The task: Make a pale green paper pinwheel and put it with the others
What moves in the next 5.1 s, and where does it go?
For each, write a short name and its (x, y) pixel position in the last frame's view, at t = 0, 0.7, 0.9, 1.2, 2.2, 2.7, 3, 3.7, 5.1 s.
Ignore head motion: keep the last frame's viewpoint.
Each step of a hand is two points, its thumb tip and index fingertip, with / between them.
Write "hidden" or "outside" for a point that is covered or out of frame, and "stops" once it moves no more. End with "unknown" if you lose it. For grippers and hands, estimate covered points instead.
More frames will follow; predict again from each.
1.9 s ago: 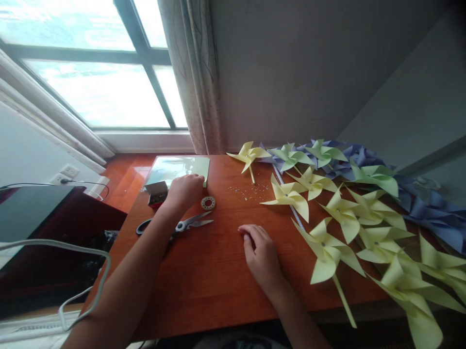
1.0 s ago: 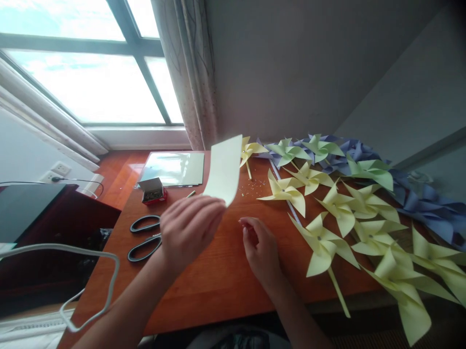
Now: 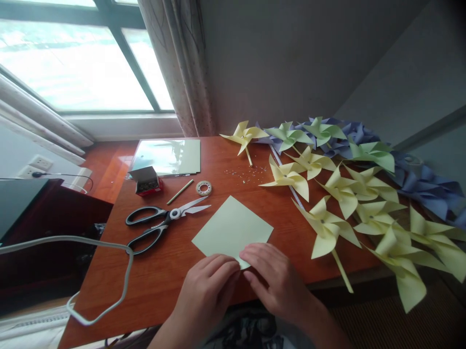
pale green square paper sheet: (232, 233) (233, 233) (232, 235) (243, 234) (246, 232) (242, 236) (238, 235) (229, 242) (229, 235)
left hand: (234, 273)/(241, 275) (222, 259)/(229, 258) (211, 250)/(216, 249) (217, 272)/(226, 250) (237, 267)/(245, 252) (226, 263)/(234, 261) (227, 263)/(234, 260) (262, 301)/(264, 262) (262, 284)/(256, 247)
right hand: (249, 273)/(238, 261) (265, 250)/(255, 245) (272, 243)/(264, 238) (273, 236)/(268, 228) (263, 260)/(251, 254) (262, 261)/(255, 249) (260, 257)/(252, 243) (256, 240)/(249, 228) (240, 221)/(233, 205)

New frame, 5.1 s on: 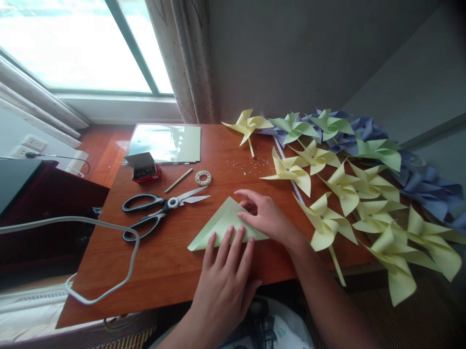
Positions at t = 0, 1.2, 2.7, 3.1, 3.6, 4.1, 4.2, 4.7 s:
pale green square paper sheet: (228, 227) (243, 248) (243, 249) (240, 246) (238, 244) (239, 239) (240, 235) (236, 219)
left hand: (259, 275)/(255, 240) (244, 228)/(240, 234) (240, 228)/(239, 234) (237, 226)/(236, 233) (233, 224)/(233, 230) (232, 221)/(232, 223) (231, 217)/(231, 215) (255, 254)/(253, 228)
right hand: (239, 213)/(233, 196) (248, 223)/(245, 226) (246, 223)/(244, 228) (244, 222)/(242, 226) (241, 219)/(240, 223) (240, 214)/(237, 220) (239, 211)/(237, 217) (242, 198)/(239, 202)

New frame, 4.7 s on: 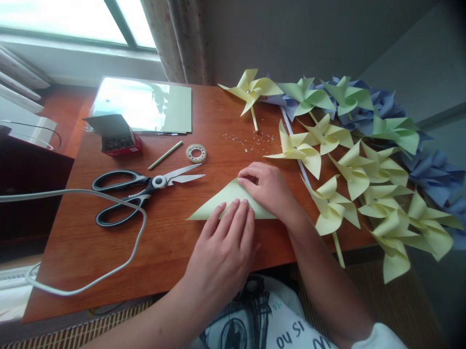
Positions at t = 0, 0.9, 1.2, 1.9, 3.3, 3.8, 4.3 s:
left hand: (256, 240)/(254, 213) (264, 254)/(250, 211) (265, 255)/(250, 211) (269, 279)/(251, 215) (268, 281)/(259, 218) (219, 281)/(215, 222) (212, 275)/(191, 222)
right hand: (241, 178)/(238, 183) (240, 177)/(240, 183) (240, 178)/(239, 179) (238, 179)/(236, 183) (276, 239)/(259, 215) (269, 241)/(255, 214) (266, 236)/(256, 215)

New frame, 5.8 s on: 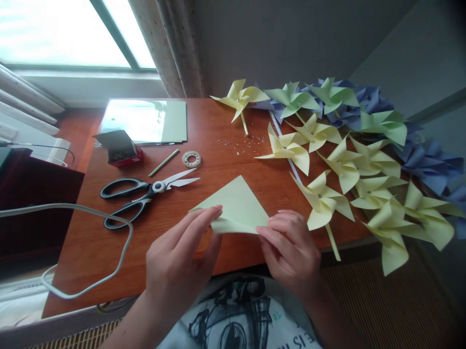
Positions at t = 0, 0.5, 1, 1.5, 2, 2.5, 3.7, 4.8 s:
left hand: (215, 230)/(220, 210) (211, 239)/(222, 232) (216, 240)/(230, 236) (216, 239)/(230, 234) (214, 235)/(229, 232) (201, 233)/(212, 229) (202, 238)/(209, 223) (219, 232)/(222, 226)
right hand: (268, 234)/(256, 233) (263, 244)/(257, 231) (265, 236)/(255, 227) (264, 233)/(254, 225) (261, 236)/(243, 227) (240, 236)/(233, 220) (249, 230)/(235, 224) (242, 229)/(233, 217)

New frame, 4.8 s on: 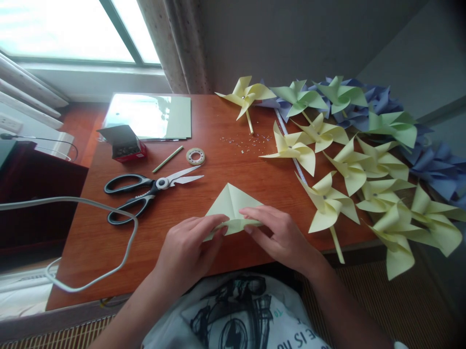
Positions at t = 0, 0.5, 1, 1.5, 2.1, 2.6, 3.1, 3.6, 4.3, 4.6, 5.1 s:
pale green square paper sheet: (233, 211) (234, 209) (236, 213) (240, 225) (239, 239) stops
left hand: (223, 230)/(226, 225) (222, 220)/(226, 206) (222, 218)/(225, 203) (228, 216)/(229, 204) (236, 216)/(234, 220) (235, 215)/(234, 222) (237, 219)/(233, 224) stops
right hand: (246, 228)/(237, 216) (238, 212)/(239, 181) (236, 206)/(235, 186) (240, 207)/(239, 209) (241, 209)/(240, 213) (240, 210)/(238, 215) stops

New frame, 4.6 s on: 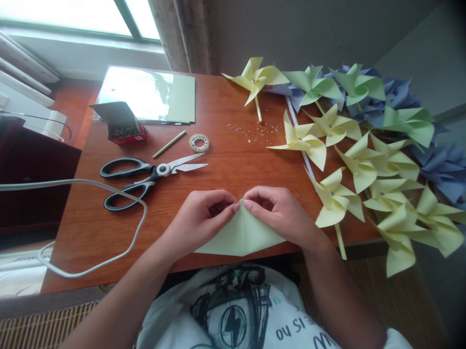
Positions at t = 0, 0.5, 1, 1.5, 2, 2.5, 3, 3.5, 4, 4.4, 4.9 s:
pale green square paper sheet: (242, 235) (242, 235) (242, 236) (242, 236) (241, 230) (237, 195) (236, 196) (241, 202) (243, 205) (244, 195) (245, 178)
left hand: (244, 212)/(238, 216) (242, 212)/(238, 216) (240, 212)/(238, 217) (241, 209)/(238, 218) (237, 202)/(236, 209) (249, 234)/(249, 207) (262, 255)/(247, 208) (234, 199)/(228, 171) (232, 198)/(222, 206) (221, 186)/(220, 170) (244, 196)/(241, 193)
right hand: (245, 203)/(242, 210) (245, 203)/(242, 210) (244, 203)/(242, 210) (242, 205)/(242, 210) (242, 197)/(240, 203) (241, 171)/(238, 176) (240, 171)/(238, 177) (241, 175)/(240, 180) (243, 176)/(242, 180) (248, 166)/(247, 170) (261, 150)/(259, 153)

